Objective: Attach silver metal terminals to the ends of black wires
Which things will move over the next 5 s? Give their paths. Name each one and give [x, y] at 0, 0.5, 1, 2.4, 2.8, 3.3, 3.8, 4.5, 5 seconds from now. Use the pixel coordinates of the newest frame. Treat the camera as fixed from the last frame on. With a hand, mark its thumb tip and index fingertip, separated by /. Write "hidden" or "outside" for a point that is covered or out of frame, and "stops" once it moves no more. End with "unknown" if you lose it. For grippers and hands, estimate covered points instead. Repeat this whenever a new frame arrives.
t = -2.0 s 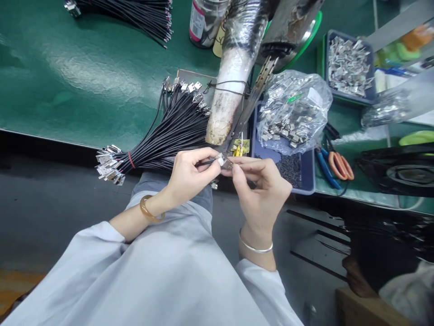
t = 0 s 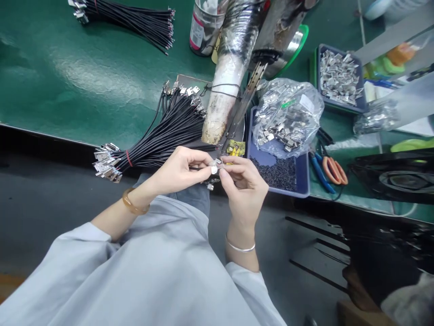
silver metal terminal: [218, 161] [230, 163] [223, 157] [223, 159] [224, 156] [223, 156] stops
thin silver solder wire: hidden [237, 169] [226, 163] [226, 161] [225, 159] [225, 159] [225, 162] [224, 161] [224, 159]
left hand: [216, 173]/[213, 179] [216, 169]/[213, 169] [217, 161]/[218, 167] [216, 161]/[220, 167] [217, 157]/[220, 163] [217, 158]/[222, 162] [216, 163]/[218, 166] [213, 161]/[216, 162] [214, 158]/[216, 160]
right hand: [220, 169]/[217, 171] [233, 173]/[229, 171] [226, 168]/[224, 172] [225, 164]/[224, 169] [225, 163]/[224, 170] [224, 162]/[223, 168] [223, 167]/[223, 171] [222, 164]/[223, 171] [222, 161]/[222, 168]

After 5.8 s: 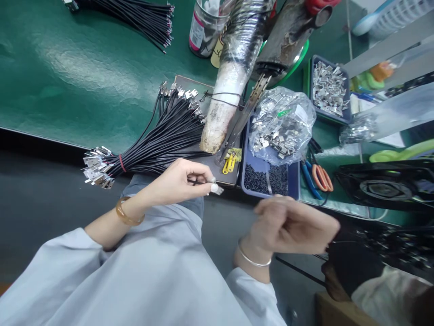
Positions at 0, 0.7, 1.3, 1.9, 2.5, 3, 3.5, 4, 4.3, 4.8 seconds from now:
black wire: [195, 179] [194, 171] [194, 172] [194, 175] [197, 173] [200, 170] [200, 173] [201, 170] [201, 170] [198, 190]
silver metal terminal: [218, 190] [218, 171] [217, 172] [215, 177] [223, 176] [220, 169] [219, 169] [220, 167] [220, 167] [218, 191]
thin silver solder wire: hidden hidden hidden hidden [247, 173] [224, 168] [223, 169] [223, 167] [224, 167] hidden
left hand: [216, 187]/[209, 192] [212, 176]/[210, 175] [209, 173]/[204, 176] [207, 178]/[207, 184] [212, 174]/[218, 179] [210, 169]/[215, 172] [209, 169]/[212, 179] [211, 165]/[214, 176] [210, 167]/[213, 177] [207, 185]/[210, 194]

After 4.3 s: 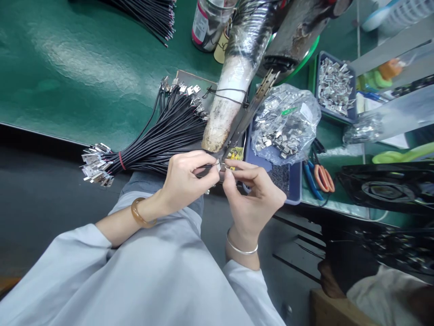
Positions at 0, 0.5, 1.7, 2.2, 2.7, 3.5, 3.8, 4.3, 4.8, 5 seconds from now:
black wire: [203, 168] [199, 189] hidden hidden hidden hidden hidden hidden hidden hidden
silver metal terminal: [222, 167] [220, 190] hidden hidden hidden hidden hidden hidden hidden hidden
silver metal terminal: hidden hidden hidden hidden hidden [229, 172] [221, 169] [226, 173] [224, 168] [222, 165]
thin silver solder wire: [226, 167] hidden hidden hidden hidden hidden hidden [234, 180] [230, 173] [226, 169]
left hand: [212, 166]/[214, 176] [208, 185]/[211, 193] [212, 182]/[202, 187] [213, 178]/[211, 182] [211, 182]/[207, 193] [219, 176]/[212, 178] [217, 176]/[214, 181] [221, 180]/[216, 182] [217, 172]/[215, 178] [217, 168]/[214, 175]

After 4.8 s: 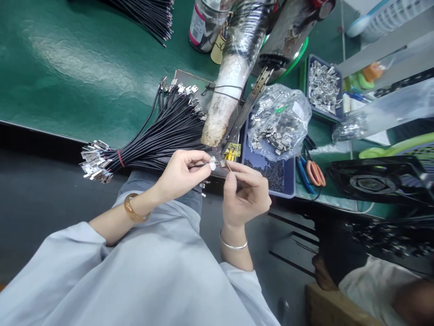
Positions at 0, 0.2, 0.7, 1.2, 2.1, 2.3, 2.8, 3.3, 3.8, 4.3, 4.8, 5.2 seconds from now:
thin silver solder wire: [229, 168] [225, 164] [223, 162] [226, 164] [224, 163] [223, 161] [223, 164] [221, 163] [221, 166] [224, 165] [221, 161] [219, 166]
left hand: [216, 166]/[214, 173] [216, 163]/[213, 170] [216, 159]/[215, 166] [215, 162]/[217, 168] [214, 159]/[216, 169] [215, 158]/[218, 165] [214, 162]/[220, 168] [214, 161]/[219, 166] [214, 164]/[212, 164] [214, 164]/[214, 168] [214, 163]/[216, 162] [213, 164]/[215, 165]
right hand: [226, 173]/[228, 175] [224, 167]/[225, 171] [222, 164]/[222, 169] [223, 166]/[223, 170] [221, 164]/[222, 170] [221, 161]/[221, 168] [222, 166]/[223, 173] [221, 164]/[221, 172] [219, 166]/[220, 176] [222, 167]/[222, 175] [220, 162]/[220, 170] [217, 165]/[216, 172]

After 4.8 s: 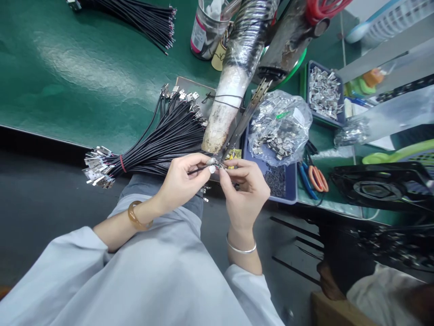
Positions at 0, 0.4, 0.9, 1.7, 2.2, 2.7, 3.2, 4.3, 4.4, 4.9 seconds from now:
black wire: [197, 169] [196, 172] [199, 179] [201, 175] [200, 174] [201, 176] stops
silver metal terminal: [219, 166] [219, 169] [223, 186] [224, 183] [223, 182] [220, 174] stops
thin silver solder wire: [222, 168] [220, 172] [281, 163] hidden hidden hidden hidden hidden hidden hidden
left hand: [215, 169]/[217, 168] [214, 170]/[216, 171] [216, 183]/[217, 183] [215, 180]/[218, 182] [214, 180]/[215, 183] [210, 177]/[208, 184] stops
right hand: [221, 168]/[221, 176] [218, 171]/[217, 178] [286, 182]/[278, 186] [254, 159]/[255, 161] [267, 164]/[269, 169] [225, 172]/[219, 179] [222, 172]/[219, 183] stops

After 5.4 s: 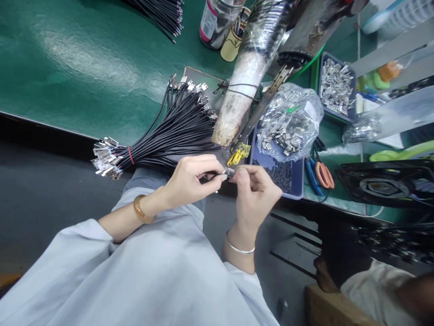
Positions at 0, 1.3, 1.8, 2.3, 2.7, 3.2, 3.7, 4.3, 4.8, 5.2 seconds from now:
black wire: [209, 176] [208, 158] [209, 160] [207, 179] hidden hidden hidden hidden hidden hidden
silver metal terminal: [229, 173] [227, 157] [230, 161] [228, 187] hidden hidden hidden hidden hidden hidden
black wire: hidden hidden hidden hidden [209, 145] [211, 153] [206, 164] [203, 164] [208, 168] [207, 166]
silver metal terminal: hidden hidden hidden hidden hidden [286, 160] [225, 165] [226, 166] [238, 167] [242, 167]
thin silver solder wire: hidden [233, 160] [236, 164] hidden hidden hidden hidden hidden [248, 169] [251, 171]
left hand: [222, 174]/[220, 183] [221, 157]/[223, 165] [221, 159]/[225, 167] [217, 179]/[220, 186] [204, 146]/[203, 150] [210, 160]/[214, 165] [218, 165]/[218, 171] [221, 167]/[220, 174] [221, 171]/[219, 177] [221, 170]/[223, 172]

